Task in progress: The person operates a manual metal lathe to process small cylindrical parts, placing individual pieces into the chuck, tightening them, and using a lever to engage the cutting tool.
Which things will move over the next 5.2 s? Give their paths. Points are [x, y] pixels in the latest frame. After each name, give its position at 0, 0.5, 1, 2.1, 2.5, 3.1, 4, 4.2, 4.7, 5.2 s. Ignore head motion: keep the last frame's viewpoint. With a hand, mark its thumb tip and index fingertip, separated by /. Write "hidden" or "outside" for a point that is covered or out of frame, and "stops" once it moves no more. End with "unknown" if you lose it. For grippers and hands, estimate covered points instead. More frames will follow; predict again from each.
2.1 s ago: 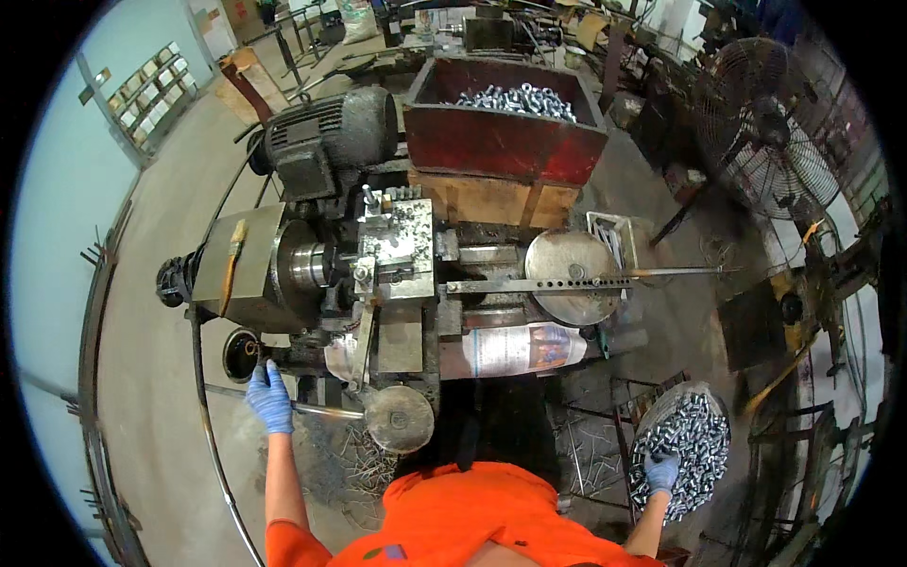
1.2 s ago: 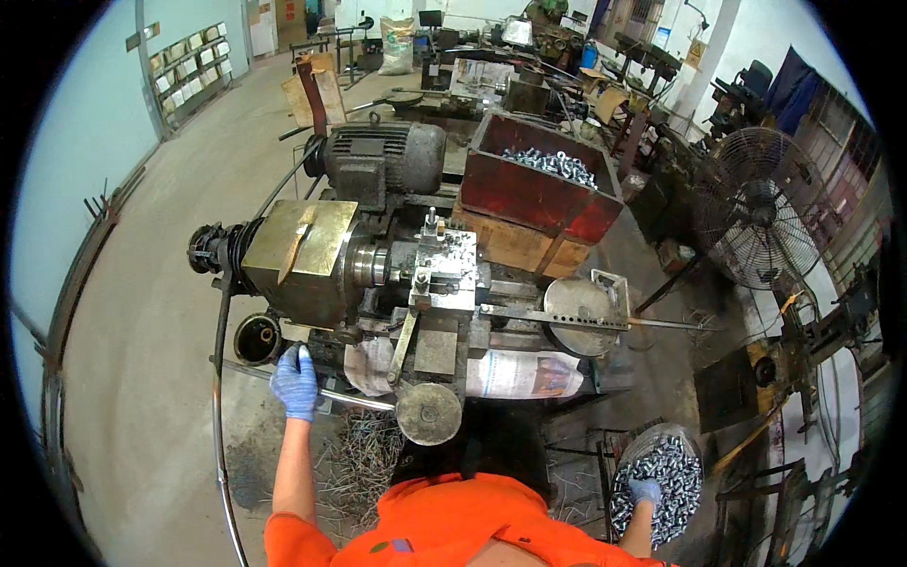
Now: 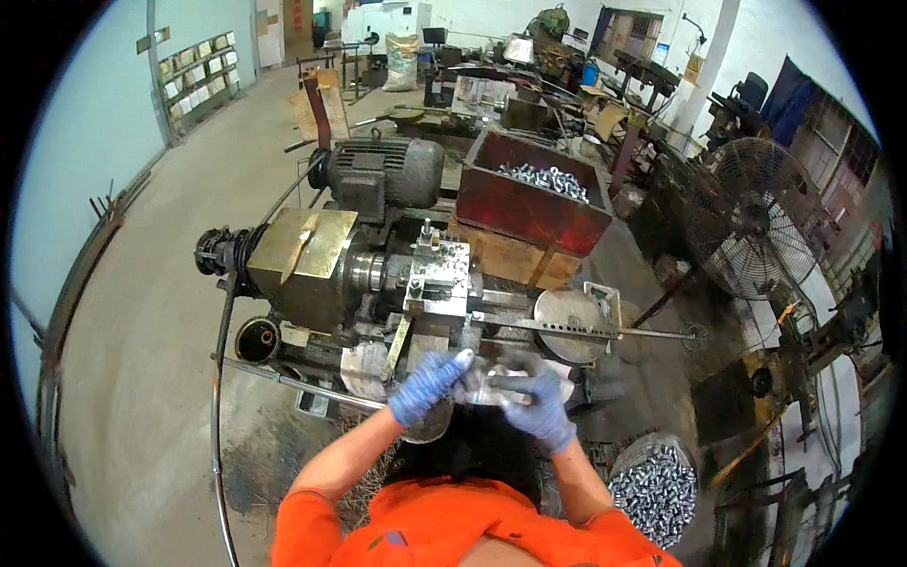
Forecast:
long curved chuck clamping lever: [217, 380] [217, 380] [217, 380] [217, 380] hidden hidden hidden hidden [209, 406] [176, 370]
small cylindrical metal part: [496, 373] [472, 375] [402, 284] hidden hidden hidden hidden hidden hidden hidden
left hand: [467, 351]/[482, 372] [472, 373]/[463, 384] [252, 361]/[241, 356] [225, 424]/[222, 421] [233, 418]/[227, 413] [251, 388]/[244, 379] [245, 357]/[239, 345] [202, 388]/[195, 377] [214, 475]/[208, 471] [156, 430]/[154, 425]
right hand: [500, 394]/[495, 381] [463, 405]/[473, 393] [396, 311]/[412, 295] [369, 295]/[363, 278] [342, 297]/[350, 283] [349, 299]/[363, 282] [340, 291]/[357, 275] [336, 299]/[347, 289] [361, 297]/[393, 289] [367, 293]/[398, 287]

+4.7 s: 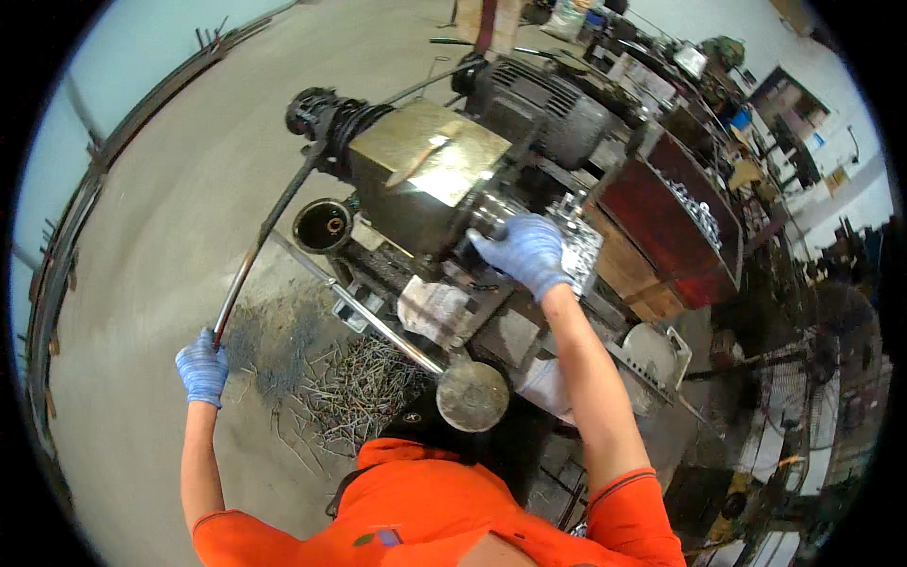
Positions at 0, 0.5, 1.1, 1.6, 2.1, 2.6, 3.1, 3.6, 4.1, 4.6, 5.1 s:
long curved chuck clamping lever: [241, 276] [222, 221] [237, 241] stops
steel carriage feed lever on a round disc: [702, 417] [702, 417] [702, 417] [701, 417] [695, 415] [657, 472] [643, 480] stops
steel cross-slide lever with round hub: [357, 308] [357, 308] [357, 308] [357, 308] [357, 308] [342, 290] stops
lathe tool carriage block: [574, 244] [574, 244] [574, 244] [574, 244] [553, 251] [549, 247] stops
left hand: [215, 343]/[211, 338] [173, 272]/[173, 267] [234, 286]/[221, 275] [337, 293]/[333, 289] [292, 270]/[289, 266] [308, 234]/[309, 241] [306, 235]/[307, 242] [314, 240]/[314, 246] stops
right hand: [474, 237]/[508, 244] [481, 236]/[514, 244] [624, 289]/[633, 291] [672, 419]/[675, 425] [683, 422]/[700, 413] [657, 484]/[661, 495] [633, 541]/[641, 545] [631, 540]/[638, 546] stops

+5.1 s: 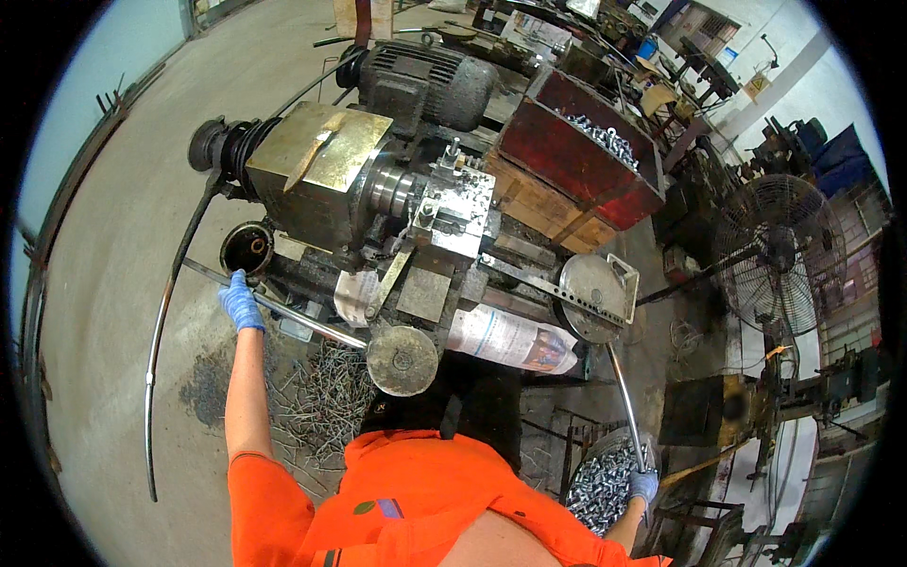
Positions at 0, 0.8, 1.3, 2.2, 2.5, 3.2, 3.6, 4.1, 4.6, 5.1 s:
steel carriage feed lever on a round disc: [626, 404] [627, 410] [625, 414] [622, 416] [620, 417] [628, 405] [665, 343] stops
left hand: [239, 269]/[244, 274] [239, 266]/[244, 271] [239, 266]/[246, 273] [236, 268]/[244, 271] [235, 268]/[242, 270] [232, 266]/[240, 273] [239, 273]/[244, 279] [254, 306]/[255, 313] [305, 324]/[297, 325] [293, 329]/[282, 324]
right hand: [637, 472]/[644, 476] [632, 477]/[641, 481] [628, 477]/[637, 485] [624, 480]/[631, 488] [619, 484]/[632, 489] [618, 416]/[632, 414] [662, 349]/[673, 345] [621, 360]/[643, 355] [605, 386]/[612, 388] [596, 332]/[604, 328]

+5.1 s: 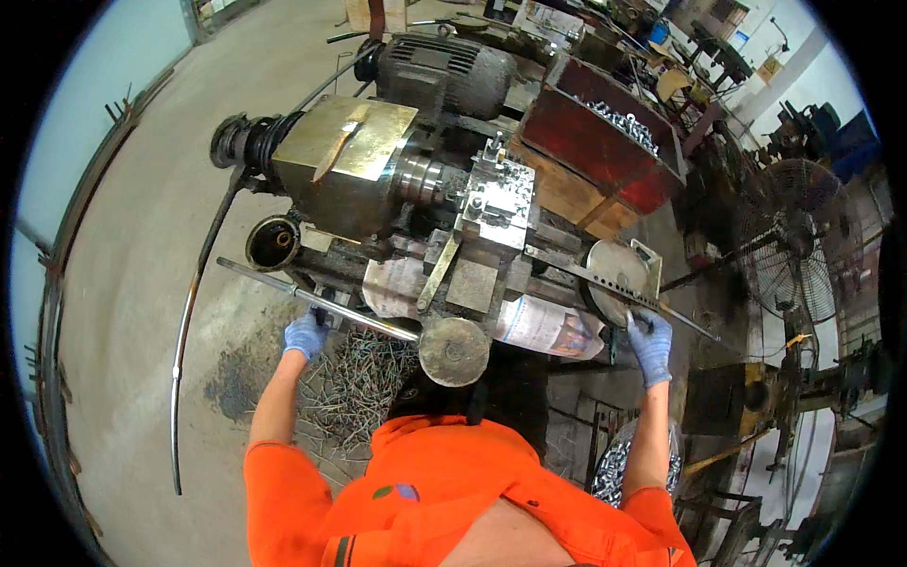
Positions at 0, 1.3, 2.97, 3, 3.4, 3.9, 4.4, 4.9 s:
wooden-handled brush: [340, 143] [340, 143] [331, 117] [359, 131] [439, 198] [428, 195] [336, 139] [344, 140]
long curved chuck clamping lever: [191, 295] [211, 302] [216, 310] stops
left hand: [325, 324]/[312, 319] [201, 341]/[212, 365] [343, 127]/[331, 136] [359, 130]/[345, 141] [438, 207]/[432, 207] [419, 200]/[417, 193] [320, 174]/[308, 157] [295, 226]/[286, 240]
right hand: [629, 316]/[636, 311] [415, 210]/[445, 198] [565, 343]/[575, 330] [562, 346]/[572, 332] [574, 353]/[582, 343] [574, 350]/[581, 341] [620, 383]/[626, 383] [647, 449]/[645, 459]

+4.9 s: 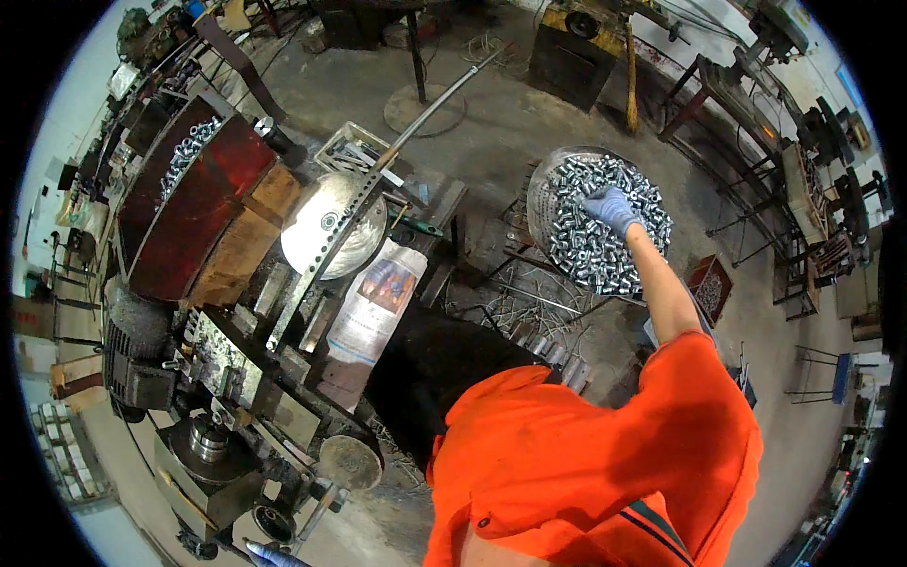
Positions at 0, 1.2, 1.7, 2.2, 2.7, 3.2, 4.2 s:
small cylindrical metal part: hidden [326, 405] [325, 424] [217, 423] hidden hidden [216, 409]
left hand: [247, 545]/[260, 544] [315, 422]/[318, 410] [318, 430]/[332, 423] outside outside outside [327, 542]/[330, 540]
right hand: [577, 201]/[589, 203] [369, 448]/[331, 430] [347, 461]/[334, 447] [242, 449]/[234, 424] [236, 435]/[223, 406] [233, 443]/[221, 416] [216, 392]/[208, 376]

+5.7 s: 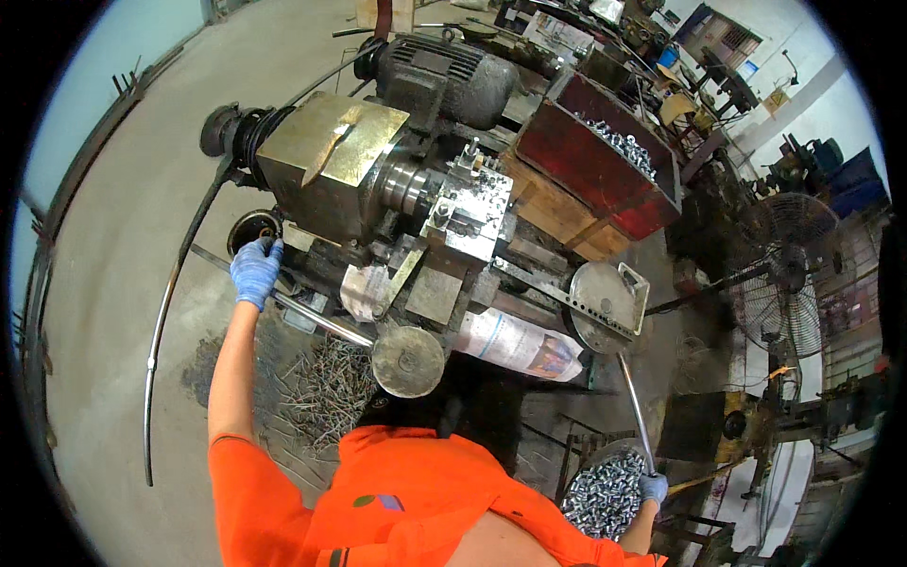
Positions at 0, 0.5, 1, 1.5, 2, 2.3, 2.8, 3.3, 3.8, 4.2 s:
steel carriage feed lever on a round disc: [638, 415] [634, 419] [632, 417] [630, 418] [628, 417] [628, 416] [627, 418] [618, 423] [610, 434] [614, 439]
lathe tool carriage block: [471, 208] [473, 206] [469, 206] [467, 206] [467, 208] [464, 208] [464, 205] [448, 203] stops
right hand: [644, 473]/[651, 478] [636, 481]/[647, 487] [635, 483]/[644, 488] [634, 483]/[642, 488] [631, 488]/[640, 490] [629, 487]/[641, 487] [626, 488]/[636, 494] [622, 489]/[628, 498] [614, 493]/[622, 500] [616, 494]/[620, 502]

